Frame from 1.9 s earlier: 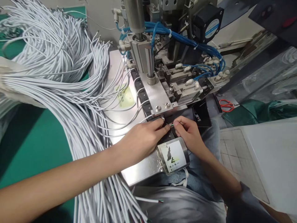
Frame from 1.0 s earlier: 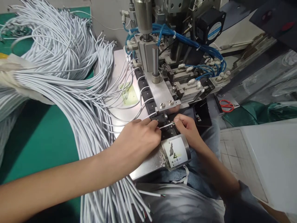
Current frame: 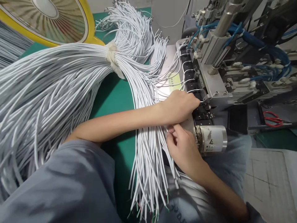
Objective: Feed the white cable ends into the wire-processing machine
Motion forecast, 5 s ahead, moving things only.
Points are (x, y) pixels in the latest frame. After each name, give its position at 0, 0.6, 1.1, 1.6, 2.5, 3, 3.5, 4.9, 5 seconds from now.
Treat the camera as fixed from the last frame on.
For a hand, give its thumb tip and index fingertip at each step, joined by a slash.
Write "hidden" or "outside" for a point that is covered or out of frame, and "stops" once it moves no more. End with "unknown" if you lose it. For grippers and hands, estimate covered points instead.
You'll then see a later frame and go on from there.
white cable: (200, 102) (195, 100) stops
white cable: (168, 129) (230, 122) (235, 120) (232, 119) (226, 117) (211, 111) (214, 111) (208, 114) (209, 114)
left hand: (189, 106)/(188, 110) (229, 123)/(229, 127) (230, 120)/(231, 128) (221, 117)/(225, 125) (223, 118)/(221, 122) (200, 114)/(202, 114) (193, 115)/(206, 112) (188, 116)/(187, 122) (190, 115)/(187, 122)
right hand: (170, 134)/(167, 136) (233, 125)/(232, 122) (233, 123)/(231, 123) (231, 120)/(224, 122) (232, 114)/(227, 126) (218, 111)/(213, 113) (215, 111)/(215, 115) (197, 156)/(197, 154) (194, 154)/(191, 154)

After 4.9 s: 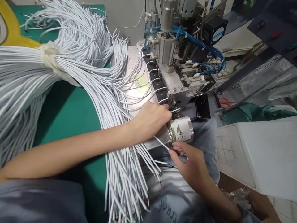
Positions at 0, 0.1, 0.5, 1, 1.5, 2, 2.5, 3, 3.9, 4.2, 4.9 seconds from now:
white cable: (173, 111) (174, 111) (168, 99) (162, 98) stops
white cable: (162, 144) (164, 145) (173, 126) (191, 111) (186, 113) (186, 115) (184, 115) (178, 107) (177, 108) (173, 109) (165, 100)
left hand: (157, 116)/(157, 122) (159, 115)/(157, 122) (168, 107)/(162, 111) (179, 114)/(187, 115) (180, 113)/(182, 118) (181, 117)/(180, 121) (184, 119)/(181, 120) (171, 111)/(168, 114) (167, 114)/(173, 111) (162, 116)/(162, 117) (164, 109)/(160, 110)
right hand: (172, 152)/(172, 150) (169, 151)/(167, 152) (184, 130)/(184, 133) (200, 115)/(191, 111) (189, 115)/(184, 118) (186, 115)/(181, 117) (189, 110)/(186, 120) (182, 105)/(185, 112) (179, 104)/(182, 111) (179, 103)/(183, 112) (207, 184)/(203, 184)

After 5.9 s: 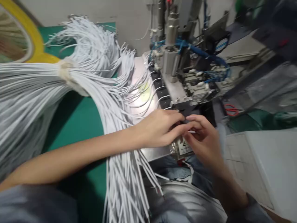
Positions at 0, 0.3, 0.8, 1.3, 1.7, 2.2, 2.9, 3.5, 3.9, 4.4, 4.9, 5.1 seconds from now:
white cable: (186, 123) (190, 114) (188, 115) (186, 114) (185, 117) (182, 116) (183, 116) (180, 117) (174, 114) (172, 109) (179, 114) (175, 112)
white cable: hidden hidden hidden hidden hidden hidden hidden hidden hidden hidden (152, 164) (170, 154)
left hand: (190, 127)/(184, 129) (184, 117)/(185, 122) (181, 115)/(188, 119) (178, 113)/(181, 117) (182, 119)/(185, 121) (176, 119)/(177, 120) (171, 121)/(181, 117) (170, 123)/(175, 121) (165, 123)/(163, 122) (163, 115)/(164, 118) (174, 118)/(169, 125) (190, 127)/(185, 131)
right hand: (183, 131)/(188, 121) (191, 116)/(191, 113) (191, 114)/(185, 118) (191, 115)/(184, 120) (189, 114)/(186, 123) (187, 114)/(189, 121) (186, 113)/(189, 121) (184, 112)/(188, 120) (199, 114)/(199, 123) (160, 169)/(153, 169) (161, 170)/(153, 163) (176, 153)/(173, 148)

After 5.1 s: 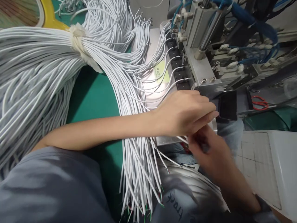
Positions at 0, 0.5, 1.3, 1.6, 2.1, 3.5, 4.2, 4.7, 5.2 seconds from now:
white cable: (194, 96) (184, 90) (184, 90) (184, 90) (184, 90) (184, 90) hidden hidden hidden
white cable: (183, 139) (229, 102) (229, 104) (225, 105) (219, 106) (203, 100) (190, 91) stops
white cable: hidden hidden (185, 136) (185, 136) (185, 136) (185, 136) (185, 136) (186, 138) (196, 122)
left hand: (215, 113)/(205, 117) (212, 104)/(213, 106) (206, 108)/(219, 113) (212, 112)/(216, 116) (211, 113)/(204, 118) (181, 108)/(191, 106) (178, 99)/(177, 103) (213, 112)/(198, 115) (213, 115)/(202, 115)
right hand: (190, 139)/(187, 134) (221, 107)/(229, 98) (226, 107)/(218, 112) (225, 106)/(216, 114) (220, 103)/(214, 115) (204, 98)/(207, 107) (193, 146)/(193, 139) (196, 137)/(195, 127) (203, 126)/(196, 127)

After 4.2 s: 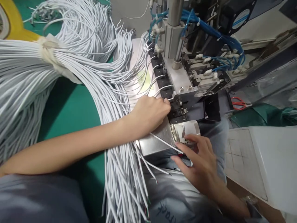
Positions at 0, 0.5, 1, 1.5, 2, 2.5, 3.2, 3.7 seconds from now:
white cable: (166, 143) (170, 147) (177, 131) (187, 110) (187, 110) (184, 111) stops
left hand: (161, 107)/(161, 111) (190, 122)/(179, 124) (190, 125)/(183, 124) (181, 114)/(184, 114) (183, 111)/(183, 114) (184, 113)/(176, 119) (177, 115)/(178, 117) (171, 115)/(177, 115)
right hand: (178, 154)/(178, 148) (181, 145)/(178, 135) (184, 135)/(178, 136) (188, 110)/(186, 108) (192, 112)/(183, 116) (189, 108)/(183, 115) (194, 109)/(188, 113) (187, 106)/(189, 113)

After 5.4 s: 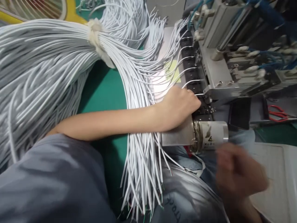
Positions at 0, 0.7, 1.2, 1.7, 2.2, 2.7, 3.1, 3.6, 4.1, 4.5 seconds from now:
white cable: hidden hidden (232, 123) (232, 119) (229, 114) (226, 108) (223, 116) (210, 106) stops
left hand: (186, 103)/(185, 109) (220, 132)/(229, 136) (218, 119)/(220, 125) (227, 117)/(230, 124) (225, 115)/(224, 121) (220, 111)/(215, 114) (223, 120)/(217, 122) (200, 109)/(200, 110) (193, 110)/(207, 108) (194, 110)/(205, 108)
right hand: (214, 147)/(210, 151) (180, 153)/(174, 159) (241, 130)/(237, 121) (238, 122)/(239, 120) (239, 116)/(228, 118) (234, 112)/(224, 122) (234, 111)/(231, 128) (217, 106)/(216, 115) (215, 105)/(216, 110) (214, 104)/(214, 109)

